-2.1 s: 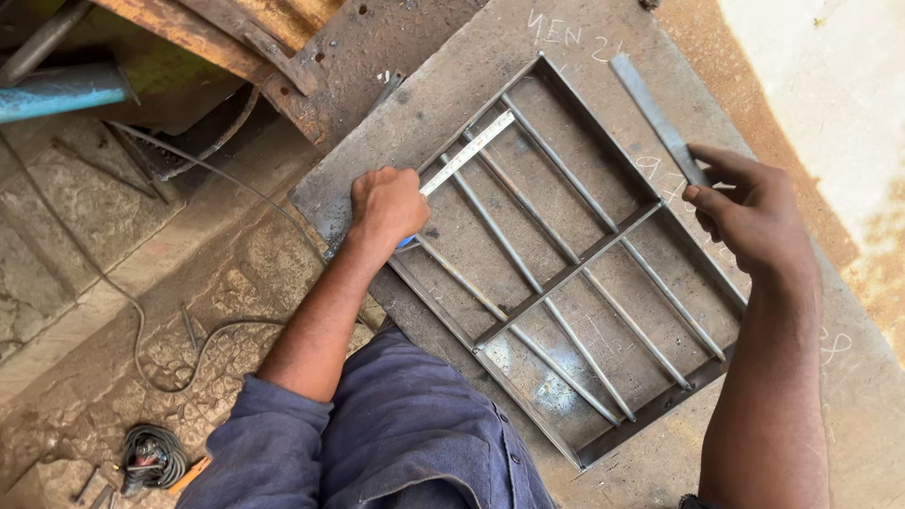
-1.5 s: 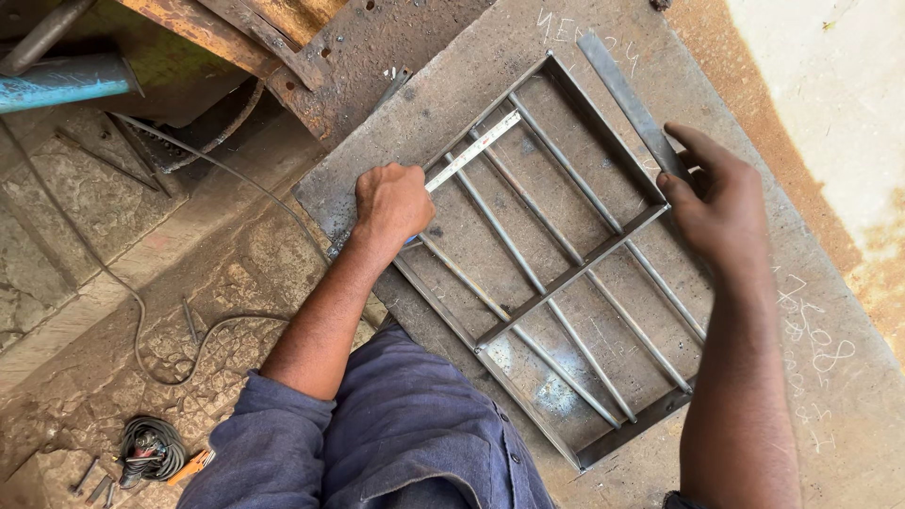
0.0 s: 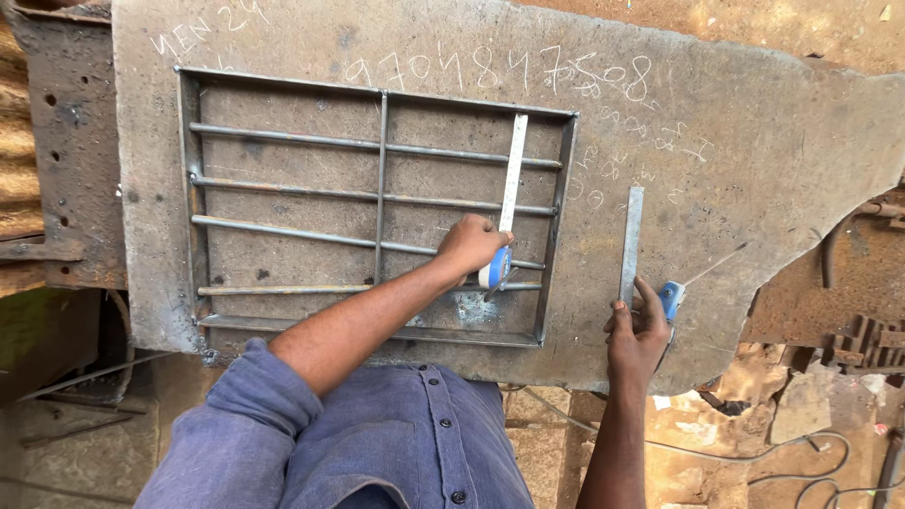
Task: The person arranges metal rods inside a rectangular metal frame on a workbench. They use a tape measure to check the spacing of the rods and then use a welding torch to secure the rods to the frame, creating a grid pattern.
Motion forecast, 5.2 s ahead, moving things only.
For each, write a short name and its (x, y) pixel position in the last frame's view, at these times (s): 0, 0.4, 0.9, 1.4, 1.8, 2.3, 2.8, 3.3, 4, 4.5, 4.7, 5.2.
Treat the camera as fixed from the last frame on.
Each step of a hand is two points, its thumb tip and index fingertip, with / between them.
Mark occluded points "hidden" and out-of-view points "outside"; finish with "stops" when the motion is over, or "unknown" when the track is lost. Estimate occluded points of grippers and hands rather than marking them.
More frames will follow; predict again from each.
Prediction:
blue and white tape measure: (496, 267) (502, 270) (496, 261) (502, 306) (509, 298) (488, 336) (371, 333) (253, 330) (250, 329) (265, 347) (273, 357) (273, 381)
blue and black welding electrode holder: (667, 311) (667, 311) (667, 311) (649, 334) (645, 325) (663, 336) (580, 344) (364, 239) (321, 225) (297, 227) (304, 219) (306, 202)
left hand: (509, 238)/(498, 252) (515, 240)/(501, 254) (508, 233)/(495, 247) (517, 279)/(504, 283) (520, 272)/(507, 283) (520, 313)/(497, 288) (314, 363)/(304, 333) (302, 328)/(298, 313) (296, 326)/(292, 316) (289, 335)/(291, 321) (295, 352)/(276, 327) (281, 356)/(279, 356)
right hand: (616, 306)/(636, 279) (598, 305)/(621, 269) (640, 364)/(672, 351) (620, 373)/(658, 366) (620, 364)/(657, 354) (636, 350)/(672, 345) (577, 378)/(573, 333) (348, 251)/(360, 221) (301, 244)/(321, 192) (280, 273)/(303, 205) (286, 260)/(321, 193) (295, 239)/(316, 178)

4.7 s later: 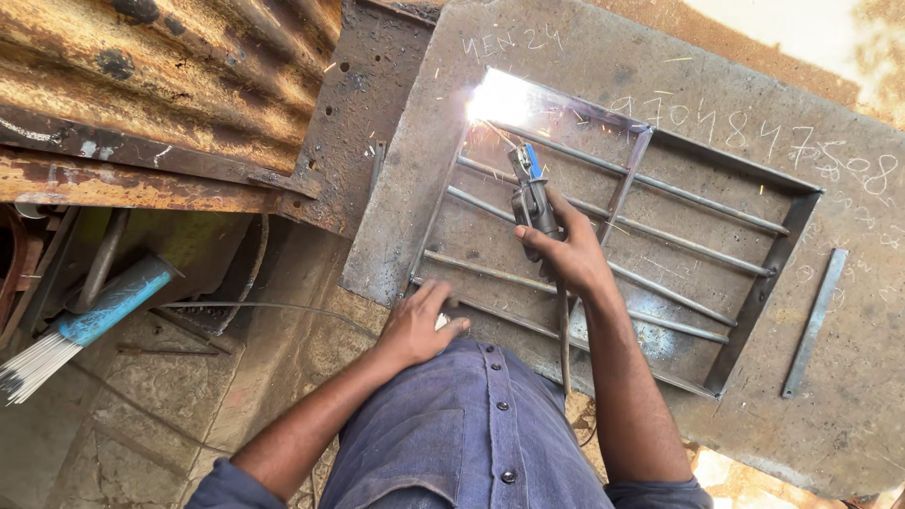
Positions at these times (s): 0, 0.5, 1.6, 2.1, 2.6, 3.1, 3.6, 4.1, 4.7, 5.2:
blue and white tape measure: (441, 322) (433, 345) (443, 305) (517, 307) (518, 269) (482, 259) (476, 224) (471, 222) (643, 295) (669, 291)
blue and black welding electrode holder: (534, 202) (544, 188) outside (860, 370) (837, 345) stops
left hand: (465, 323)/(449, 297) (450, 323)/(440, 324) (444, 259)/(457, 277) (539, 274)/(536, 273) (500, 254)/(506, 233) (448, 201)/(441, 192) (442, 196)/(432, 183) (441, 197)/(431, 185) (445, 189)/(439, 178) (598, 192)/(590, 175)
right hand: (516, 232)/(548, 186) (532, 215)/(549, 173) (865, 417)/outside (823, 350)/(874, 355) (515, 258)/(518, 238) (477, 240)/(475, 223) (472, 198)/(472, 190) (468, 194)/(466, 190) (641, 272)/(649, 263) (678, 276)/(688, 273)

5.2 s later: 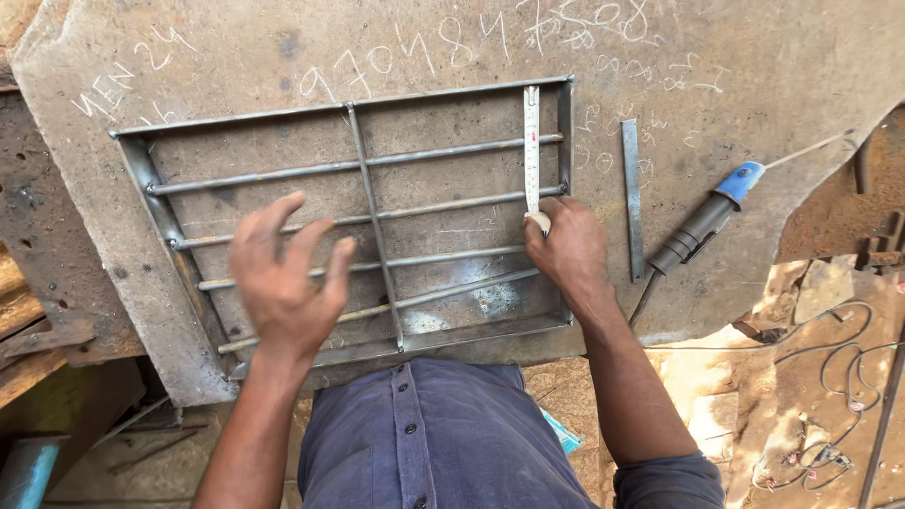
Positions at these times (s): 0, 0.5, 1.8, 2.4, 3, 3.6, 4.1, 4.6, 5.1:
blue and white tape measure: (539, 223) (580, 237) (604, 264) stops
flat steel strip: (633, 199) (633, 199) (693, 162) (645, 144) (645, 191) stops
blue and black welding electrode holder: (706, 218) (706, 218) (706, 218) (706, 218) (690, 252) (558, 277) (560, 281) (551, 296) (561, 284)
left hand: (348, 241)/(326, 229) (516, 163)/(488, 126) (510, 146)/(490, 136) (486, 156)/(478, 128) (355, 244)/(337, 222) (345, 260)/(324, 241) (329, 296)/(308, 278) (312, 347)/(294, 335) (328, 375)/(313, 363)
right hand: (529, 222)/(543, 207) (567, 234)/(589, 179) (687, 182)/(692, 175) (659, 182)/(676, 161) (662, 279)/(697, 263) (556, 308)/(579, 264) (560, 311)/(583, 266) (548, 319)/(573, 278) (559, 308)/(581, 269)

